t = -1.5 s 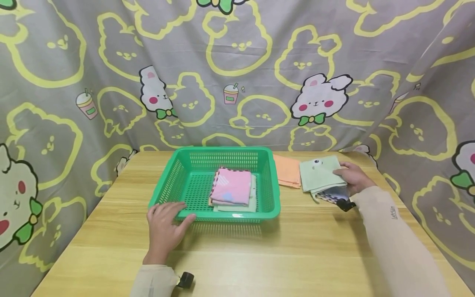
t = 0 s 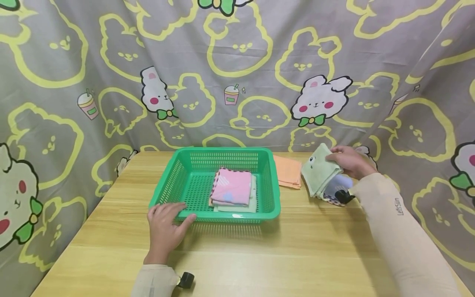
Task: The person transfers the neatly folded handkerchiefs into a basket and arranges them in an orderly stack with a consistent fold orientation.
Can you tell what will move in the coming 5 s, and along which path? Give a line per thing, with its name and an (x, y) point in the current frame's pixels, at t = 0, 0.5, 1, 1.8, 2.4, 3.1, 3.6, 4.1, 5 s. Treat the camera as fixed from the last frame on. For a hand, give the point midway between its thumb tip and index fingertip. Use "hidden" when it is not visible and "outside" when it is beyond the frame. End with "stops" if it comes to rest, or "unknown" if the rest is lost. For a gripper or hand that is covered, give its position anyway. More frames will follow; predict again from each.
light green folded handkerchief: (320, 169) (315, 163) (308, 158) (294, 148) (275, 148) (254, 161) (240, 160) (228, 162) (219, 179)
right hand: (327, 156) (321, 150) (314, 145) (301, 134) (286, 132) (256, 146) (246, 145) (235, 149) (229, 168)

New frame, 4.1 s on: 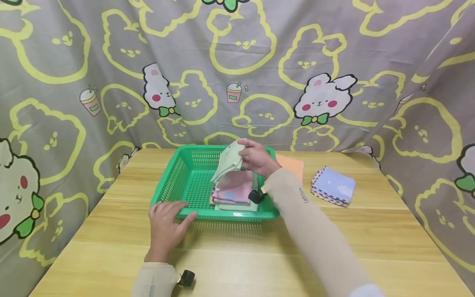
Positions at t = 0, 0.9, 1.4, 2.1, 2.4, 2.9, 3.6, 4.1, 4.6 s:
light green folded handkerchief: (230, 161) (221, 178) (226, 178) (228, 179) stops
right hand: (237, 147) (231, 166) (241, 170) (244, 173) (245, 177) (245, 180) (242, 182) (241, 174) (258, 150)

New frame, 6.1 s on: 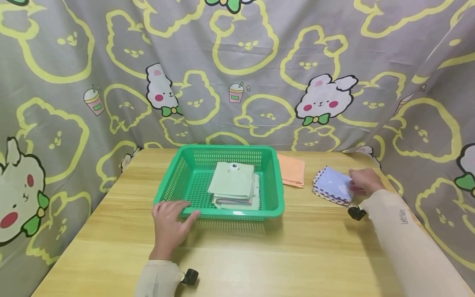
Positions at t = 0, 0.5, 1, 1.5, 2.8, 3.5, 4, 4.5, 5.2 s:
lavender handkerchief with checkered trim: (334, 185) (334, 185) (333, 184) (328, 182) (324, 176) (328, 172) (327, 167) (324, 161) (316, 154)
right hand: (354, 176) (358, 191) (351, 187) (343, 185) (337, 176) (340, 166) (338, 160) (334, 154) (326, 145)

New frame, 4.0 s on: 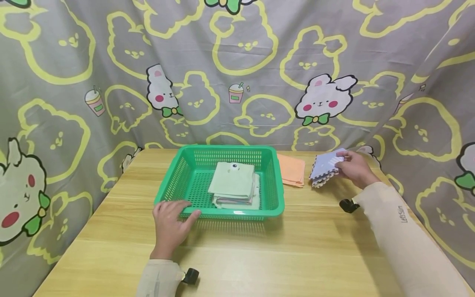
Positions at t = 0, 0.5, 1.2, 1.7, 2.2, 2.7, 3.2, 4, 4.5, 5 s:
lavender handkerchief with checkered trim: (327, 167) (323, 161) (315, 153) (307, 149) (297, 147) (291, 147) (285, 144) (270, 149) (260, 152) (253, 156)
right hand: (337, 160) (333, 154) (326, 144) (318, 140) (309, 138) (300, 137) (294, 134) (278, 138) (268, 142) (261, 145)

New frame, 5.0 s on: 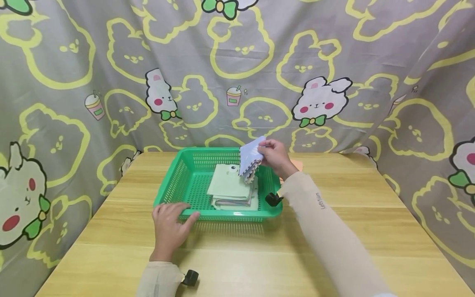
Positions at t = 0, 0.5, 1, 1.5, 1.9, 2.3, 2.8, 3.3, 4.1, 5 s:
lavender handkerchief with checkered trim: (251, 158) (242, 160) (233, 163) (222, 165) (220, 171) (223, 174) (227, 173) (231, 175) stops
right hand: (258, 147) (249, 149) (240, 152) (228, 156) (226, 164) (233, 171) (240, 169) (243, 172) (247, 181) (247, 182)

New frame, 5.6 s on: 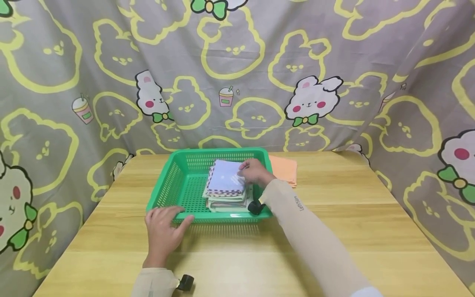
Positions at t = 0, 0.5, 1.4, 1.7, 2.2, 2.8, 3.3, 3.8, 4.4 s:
orange folded handkerchief: (284, 170) (284, 170) (284, 170) (284, 170) (284, 170) (280, 171) (283, 174) (285, 178) (288, 181)
right hand: (239, 173) (248, 155) (278, 149) (283, 154) (286, 164) (290, 175) (296, 182) (297, 182) (301, 177)

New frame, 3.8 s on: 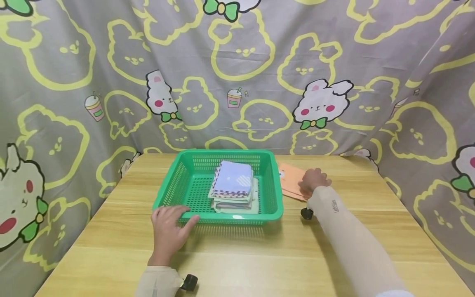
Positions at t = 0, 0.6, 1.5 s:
orange folded handkerchief: (293, 181) (297, 184) (297, 191)

